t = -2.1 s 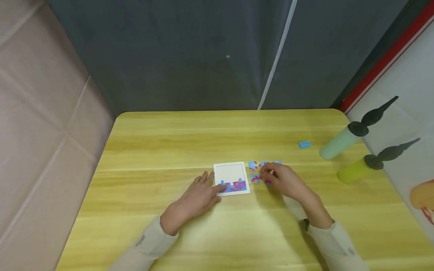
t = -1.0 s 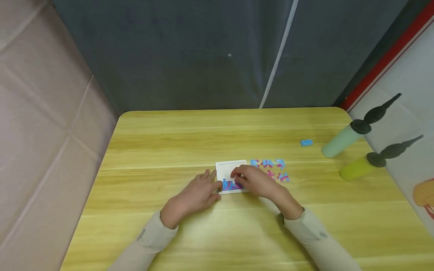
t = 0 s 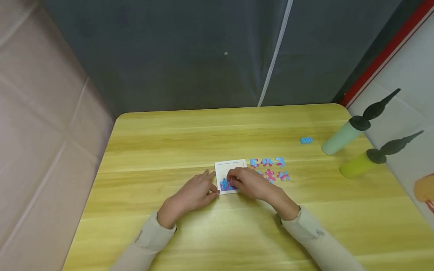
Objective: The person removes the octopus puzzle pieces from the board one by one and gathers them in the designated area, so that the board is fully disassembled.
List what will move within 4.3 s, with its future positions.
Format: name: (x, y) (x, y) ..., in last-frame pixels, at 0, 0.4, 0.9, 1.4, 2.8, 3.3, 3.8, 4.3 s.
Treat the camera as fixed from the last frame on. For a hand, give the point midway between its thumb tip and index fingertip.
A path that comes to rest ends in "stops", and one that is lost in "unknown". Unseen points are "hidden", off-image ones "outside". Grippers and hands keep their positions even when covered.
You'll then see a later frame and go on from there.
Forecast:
blue and purple corner puzzle piece: (224, 185) (225, 185) (225, 185) (227, 184) (239, 184) (243, 186) (247, 187) (251, 187)
right hand: (229, 183) (229, 184) (229, 184) (228, 183) (242, 183) (246, 185) (251, 185) (255, 185)

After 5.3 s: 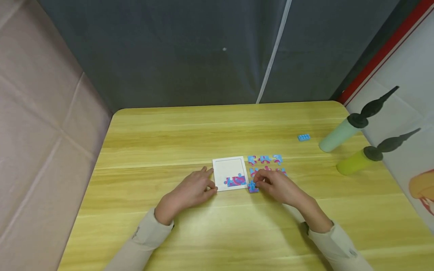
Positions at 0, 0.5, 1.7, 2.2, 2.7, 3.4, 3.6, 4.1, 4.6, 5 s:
right hand: (257, 186) (260, 187) (260, 186) (249, 184) (239, 183) (234, 182) (234, 181) (236, 180) (239, 180) (242, 180)

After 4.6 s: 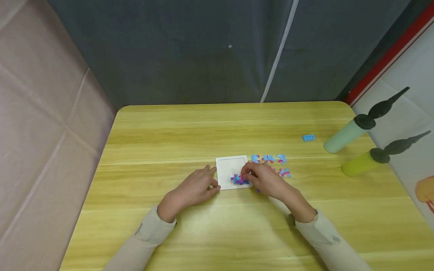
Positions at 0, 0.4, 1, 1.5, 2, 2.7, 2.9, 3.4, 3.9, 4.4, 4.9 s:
blue and pink edge puzzle piece: (237, 179) (241, 180) (243, 181) (246, 182) (249, 183) (253, 185) (254, 185) (258, 185) (261, 185) (265, 185) (270, 185)
right hand: (243, 179) (246, 180) (249, 182) (252, 182) (255, 183) (258, 184) (259, 184) (263, 184) (267, 185) (271, 185) (275, 186)

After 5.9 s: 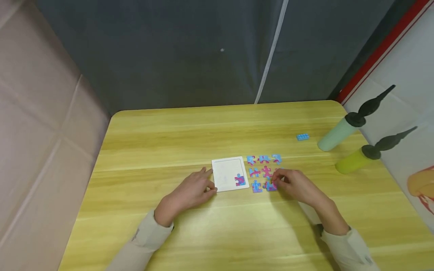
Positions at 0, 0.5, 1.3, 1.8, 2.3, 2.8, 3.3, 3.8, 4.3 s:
magenta and blue corner puzzle piece: (240, 180) (240, 180) (240, 180) (240, 180) (240, 180) (240, 179) (245, 179) (248, 179) (253, 179)
right hand: (276, 184) (275, 185) (256, 180) (244, 180) (244, 181) (245, 178) (248, 178) (253, 178) (257, 177)

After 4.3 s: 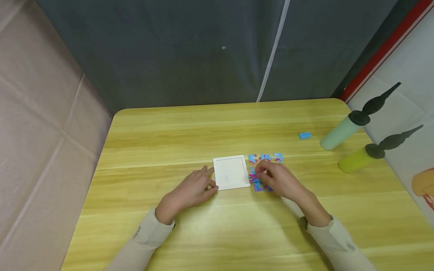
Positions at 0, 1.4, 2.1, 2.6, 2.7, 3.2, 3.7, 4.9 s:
magenta and blue corner puzzle piece: (254, 178) (261, 178) (265, 179) (267, 180) (268, 180) (271, 181) (276, 181) (286, 184)
right hand: (258, 176) (265, 177) (270, 177) (272, 178) (272, 178) (277, 179) (280, 180) (289, 181)

